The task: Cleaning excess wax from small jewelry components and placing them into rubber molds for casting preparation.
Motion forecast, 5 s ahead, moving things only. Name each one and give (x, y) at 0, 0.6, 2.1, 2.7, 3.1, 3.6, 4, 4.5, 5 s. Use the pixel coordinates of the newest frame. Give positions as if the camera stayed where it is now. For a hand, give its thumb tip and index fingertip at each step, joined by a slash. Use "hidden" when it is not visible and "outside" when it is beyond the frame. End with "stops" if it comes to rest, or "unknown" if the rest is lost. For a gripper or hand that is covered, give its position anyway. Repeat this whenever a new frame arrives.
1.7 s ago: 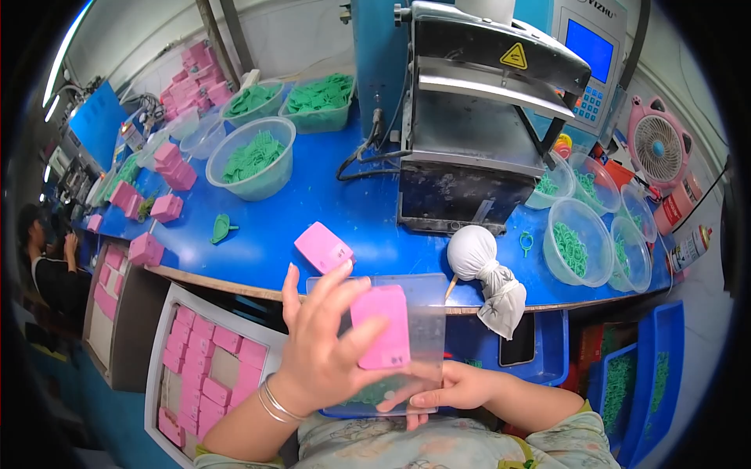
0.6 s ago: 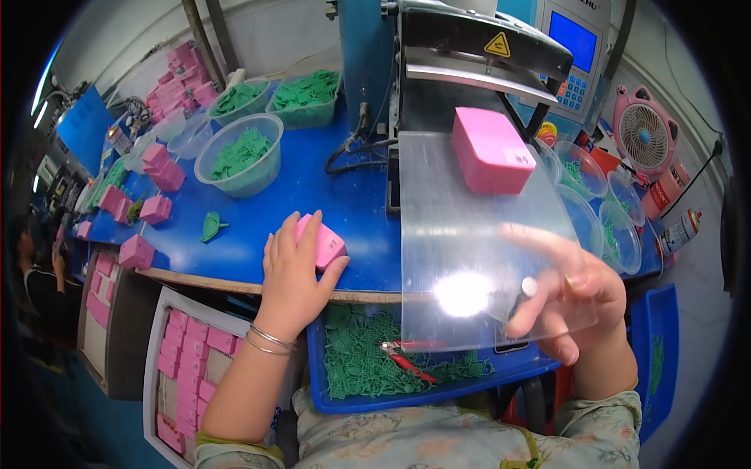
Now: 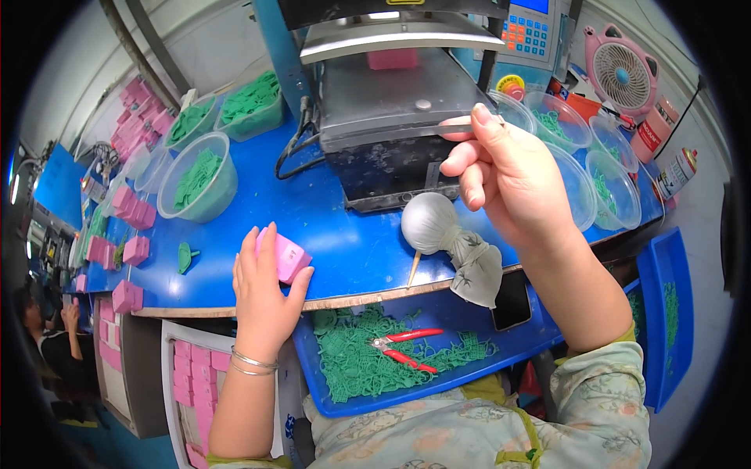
clear plastic plate: (399, 94) (402, 111) hidden hidden hidden hidden hidden hidden hidden
pink rubber mold with round hole: hidden hidden (232, 414) (315, 385) (348, 395) (334, 384) (303, 359) (372, 376) (306, 366)
small pink mold plug with yellow tip: hidden hidden hidden hidden (375, 385) (407, 354) (390, 245) stops
left hand: (305, 272)/(267, 227) (300, 272)/(239, 220) (239, 420)/(224, 400) (345, 405)/(309, 362) (388, 420)/(360, 380) (329, 387)/(322, 352) (247, 349)/(277, 348) (400, 389)/(363, 341) (219, 364)/(297, 323)
right hand: (485, 105)/(448, 130) (464, 113)/(432, 139) (408, 345)/(414, 340) (347, 416)/(340, 382) (356, 396)/(368, 380) (413, 330)/(396, 369) (356, 380)/(357, 355) (355, 404)/(379, 364) (368, 405)/(370, 417)

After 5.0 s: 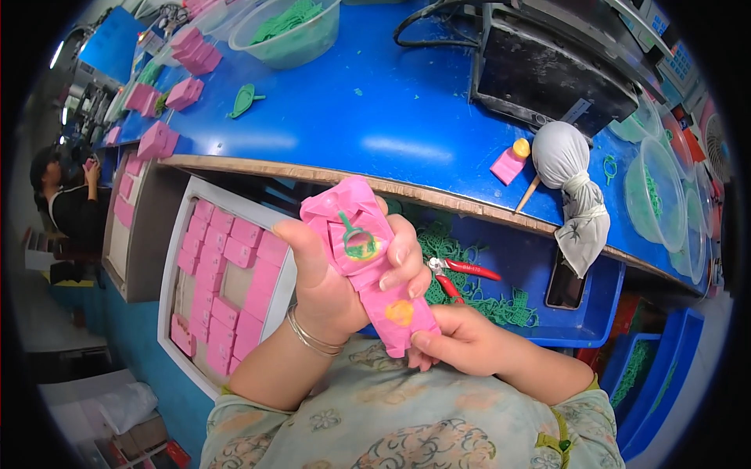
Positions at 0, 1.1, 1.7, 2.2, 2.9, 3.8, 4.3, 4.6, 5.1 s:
pink rubber mold with round hole: (367, 263) (413, 293) (409, 281) (427, 291) (425, 287) (424, 277) (390, 141) (394, 130) (394, 130)
green wax ring: (357, 239) (427, 280) (416, 254) (419, 264) (422, 278) (446, 265) (505, 227) (491, 238) (454, 244)
left hand: (253, 227)/(386, 202) (384, 216)/(439, 248) (377, 204)/(436, 232) (457, 286)/(447, 232) (405, 216)/(439, 222) (429, 248)/(422, 205) (424, 158)/(358, 96) (462, 246)/(450, 199) (454, 267)/(458, 252)
right hand: (413, 334)/(405, 349) (444, 281)/(445, 268) (449, 261)/(440, 257) (436, 275)/(444, 267) (446, 294)/(439, 267) (459, 291)/(456, 267) (501, 253)/(475, 274) (486, 263)/(455, 283) (464, 277)/(451, 300)

